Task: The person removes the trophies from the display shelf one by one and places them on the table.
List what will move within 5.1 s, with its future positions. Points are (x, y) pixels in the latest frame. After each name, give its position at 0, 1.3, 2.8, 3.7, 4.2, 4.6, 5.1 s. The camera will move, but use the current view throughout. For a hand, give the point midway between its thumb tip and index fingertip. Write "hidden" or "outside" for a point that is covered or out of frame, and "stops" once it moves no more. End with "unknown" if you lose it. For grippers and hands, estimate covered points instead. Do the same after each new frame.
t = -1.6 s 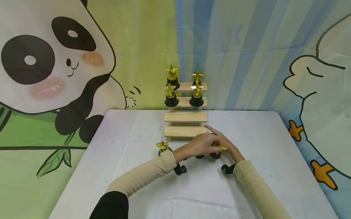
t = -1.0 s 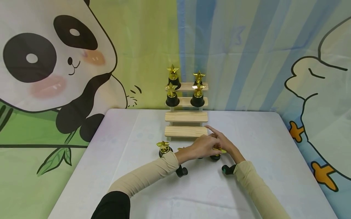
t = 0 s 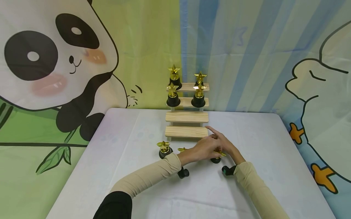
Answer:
large gold star trophy: (173, 97) (173, 97) (173, 97) (174, 98) (170, 97) (166, 98) (163, 100)
left hand: (220, 155) (219, 148) (171, 84) (173, 85) (169, 85) (164, 86) (159, 88)

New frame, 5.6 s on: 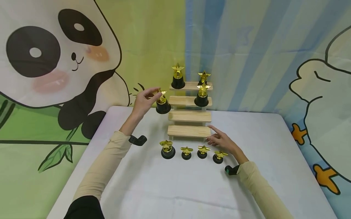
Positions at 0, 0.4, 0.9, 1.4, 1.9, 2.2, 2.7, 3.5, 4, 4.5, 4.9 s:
large gold star trophy: (162, 103) (161, 106) (159, 115) (156, 131) (160, 146) (162, 153) (165, 161) (164, 166) stops
left hand: (159, 91) (157, 95) (154, 103) (150, 120) (154, 135) (157, 144) (160, 154) (161, 160) (162, 163) stops

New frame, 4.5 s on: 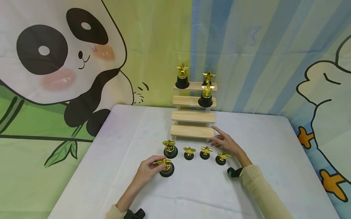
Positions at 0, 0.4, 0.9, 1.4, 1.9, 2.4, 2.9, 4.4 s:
left hand: (164, 163) (163, 162) (151, 159) (142, 142) (150, 129) (168, 114) (189, 101) (209, 86)

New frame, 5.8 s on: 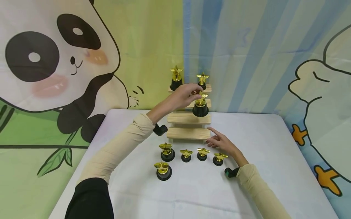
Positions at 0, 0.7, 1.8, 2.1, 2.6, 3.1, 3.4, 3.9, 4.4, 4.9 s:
large gold star trophy: (201, 106) (197, 140) (188, 167) (188, 169) stops
left hand: (201, 94) (199, 131) (192, 165) (191, 167) (189, 167) (189, 169) stops

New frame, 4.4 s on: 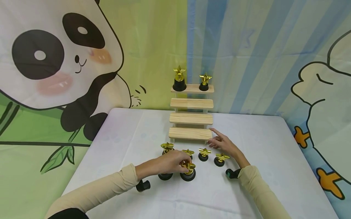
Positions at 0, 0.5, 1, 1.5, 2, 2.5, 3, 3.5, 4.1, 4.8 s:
left hand: (189, 169) (189, 170) (189, 169) (188, 169) (188, 169) (188, 168) (187, 166) (187, 162) (188, 141) (181, 99)

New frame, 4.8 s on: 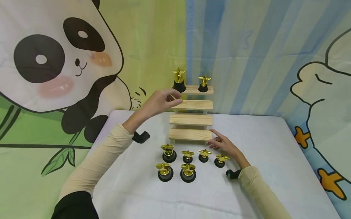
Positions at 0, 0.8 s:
left hand: (180, 100) (175, 64)

